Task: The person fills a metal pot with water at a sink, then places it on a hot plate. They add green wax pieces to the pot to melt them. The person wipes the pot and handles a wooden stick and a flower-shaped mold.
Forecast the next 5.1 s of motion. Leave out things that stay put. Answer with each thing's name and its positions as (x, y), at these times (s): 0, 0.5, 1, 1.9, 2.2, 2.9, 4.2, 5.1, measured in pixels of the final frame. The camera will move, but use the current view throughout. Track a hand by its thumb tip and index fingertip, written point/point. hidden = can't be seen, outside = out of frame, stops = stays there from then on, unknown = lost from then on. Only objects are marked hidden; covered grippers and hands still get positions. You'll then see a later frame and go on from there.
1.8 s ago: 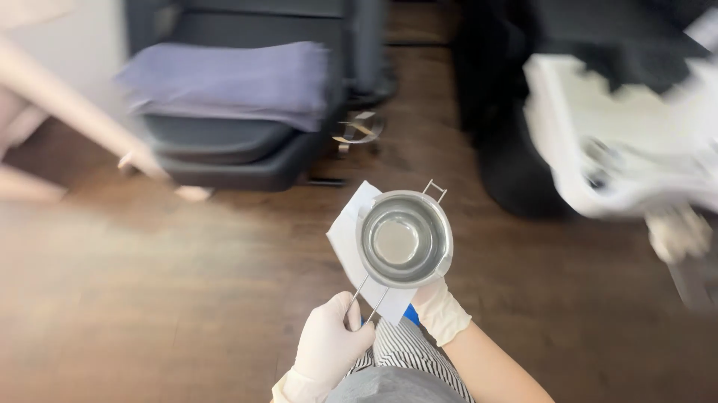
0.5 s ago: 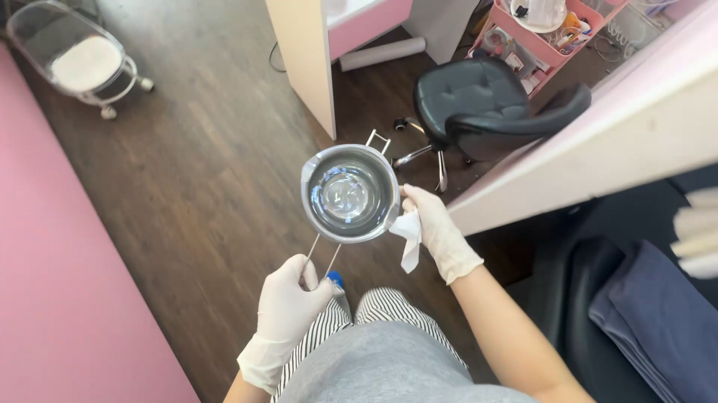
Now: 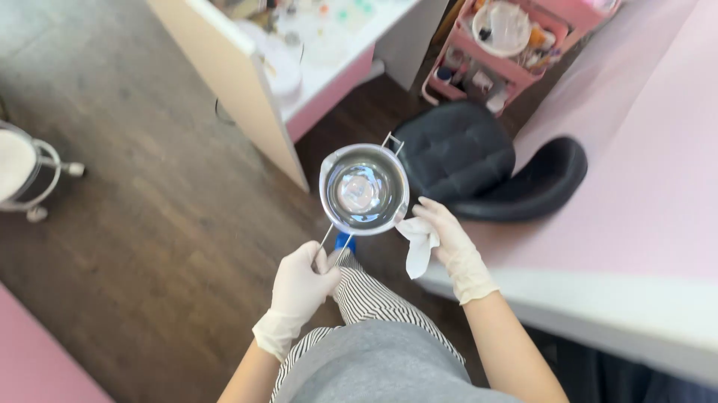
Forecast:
steel melting pot with wire handle: (363, 189) (375, 45) outside outside outside outside outside outside
white paper tissue: (418, 245) (417, 117) (426, 58) outside outside outside outside hidden
left hand: (338, 270)/(321, 276) (351, 102)/(345, 103) (361, 18)/(354, 19) outside outside outside outside outside
right hand: (424, 209)/(416, 202) (417, 91)/(413, 88) (429, 25)/(418, 34) outside outside outside outside (395, 146)/(386, 140)

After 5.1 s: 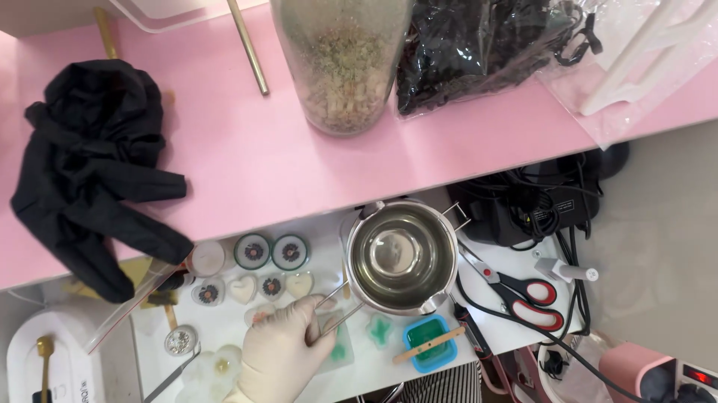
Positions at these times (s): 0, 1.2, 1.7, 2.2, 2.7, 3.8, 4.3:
steel melting pot with wire handle: (402, 256) (376, 273) (374, 279) (356, 261) (328, 318) (237, 370) (202, 374)
black padded swivel chair: hidden (365, 379) (359, 395) (371, 387) (352, 399) stops
left hand: (330, 333)/(326, 300) (301, 378)/(304, 343) (285, 376)/(290, 340) (283, 367)/(284, 333) outside outside outside
right hand: outside/(342, 380) (371, 395)/(365, 374) (348, 371)/(339, 352) (325, 329)/(315, 311) outside/(375, 395) (523, 298)/(526, 274) (402, 365)/(410, 341)

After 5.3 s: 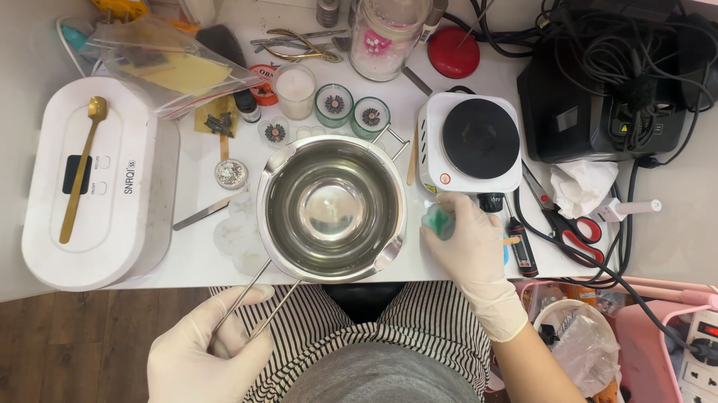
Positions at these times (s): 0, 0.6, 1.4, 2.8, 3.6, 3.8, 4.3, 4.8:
steel melting pot with wire handle: (332, 209) (337, 211) (375, 219) (416, 237) (415, 237) stops
small flower-shaped mold with green wax: (438, 221) (439, 223) (442, 218) (412, 227) (413, 226) (414, 225) (411, 225) (409, 221)
left hand: (268, 329)/(260, 292) (271, 336)/(263, 296) (306, 322)/(303, 281) (330, 333)/(335, 291) stops
right hand: (427, 230)/(444, 198) (429, 232)/(441, 203) (439, 243)/(442, 174) (408, 250)/(391, 195) (414, 250)/(390, 196) (414, 250)/(390, 196) (411, 248)/(386, 185) (409, 244)/(385, 175)

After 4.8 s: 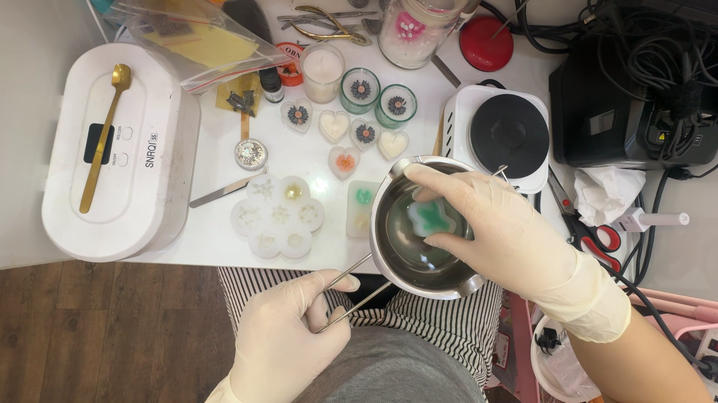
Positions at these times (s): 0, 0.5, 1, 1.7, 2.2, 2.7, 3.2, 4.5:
steel melting pot with wire handle: (434, 227) (452, 217) (422, 258) (423, 279) stops
small flower-shaped mold with green wax: (431, 216) (452, 206) (425, 253) (427, 275) (430, 276) (427, 270) stops
left hand: (342, 318)/(349, 276) (356, 304)/(366, 264) (330, 335)/(342, 297) (337, 348)/(347, 316) (344, 344)/(358, 311) (345, 335)/(359, 304) stops
right hand: (430, 240)/(412, 167) (451, 232)/(433, 154) (427, 275)/(407, 204) (425, 294)/(411, 227) (428, 294)/(417, 230) (425, 290)/(414, 228) stops

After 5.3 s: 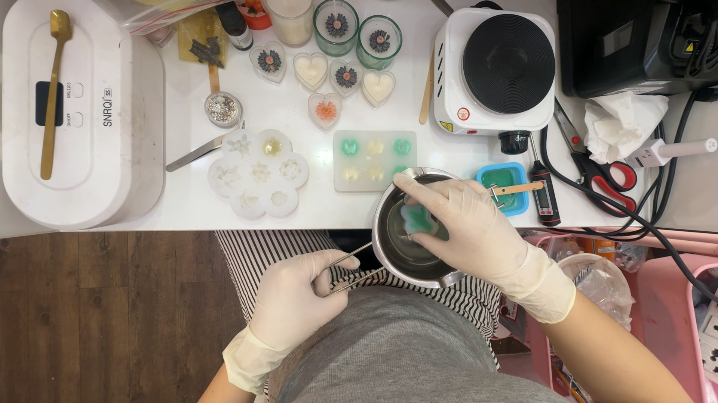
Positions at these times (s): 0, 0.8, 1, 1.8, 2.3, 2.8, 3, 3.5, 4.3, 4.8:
steel melting pot with wire handle: (424, 227) (425, 227) (425, 228) (427, 227) (427, 232) (425, 225) (416, 204) (510, 75) (553, 39) (555, 42)
small flower-shaped mold with green wax: (418, 219) (420, 218) (420, 219) (424, 222) (433, 231) (437, 238) (440, 225) (527, 92) (571, 37) (559, 42)
left hand: (343, 293)/(354, 259) (341, 294)/(352, 262) (341, 295)/(354, 260) (342, 295)/(354, 260) (343, 298)/(353, 269) (328, 306)/(342, 266) (318, 295)/(328, 257) (378, 185)/(389, 145) (430, 132)/(443, 101) (437, 129)/(436, 90)
right hand: (418, 236)/(398, 178) (419, 235)/(402, 173) (419, 235)/(402, 173) (426, 242)/(410, 172) (437, 254)/(425, 172) (438, 265)/(414, 202) (434, 251)/(413, 197) (507, 122)/(501, 65) (560, 60)/(540, 11) (569, 33)/(537, 5)

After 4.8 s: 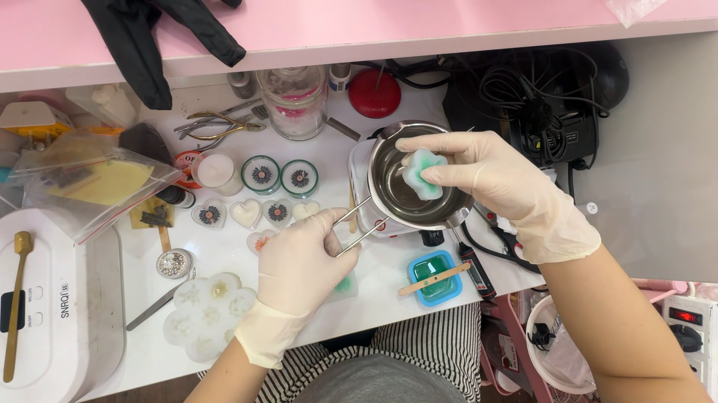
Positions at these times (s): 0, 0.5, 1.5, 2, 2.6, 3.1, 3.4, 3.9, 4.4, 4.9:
steel melting pot with wire handle: (421, 175) (419, 174) (421, 176) (421, 176) (421, 176) (422, 175) (423, 175) (424, 183) (399, 201) (379, 218)
small flower-shaped mold with green wax: (424, 174) (426, 173) (428, 172) (431, 174) (432, 169) (414, 179) (412, 181) (414, 187) (389, 214) (369, 232)
left hand: (352, 251)/(347, 215) (359, 254)/(347, 209) (359, 252)/(334, 197) (424, 205)/(423, 121) (437, 193)/(415, 154) (371, 256)/(349, 208) (369, 252)/(349, 228) (350, 266)/(350, 248) (320, 300)/(322, 284) (299, 324)/(301, 307)
right hand: (425, 171)/(403, 147) (425, 172)/(405, 143) (437, 159)/(411, 140) (441, 152)/(424, 148) (430, 193)/(421, 143) (412, 199)/(401, 155) (413, 203)/(401, 161) (416, 209)/(403, 167) (397, 238)/(377, 193) (379, 255)/(356, 212)

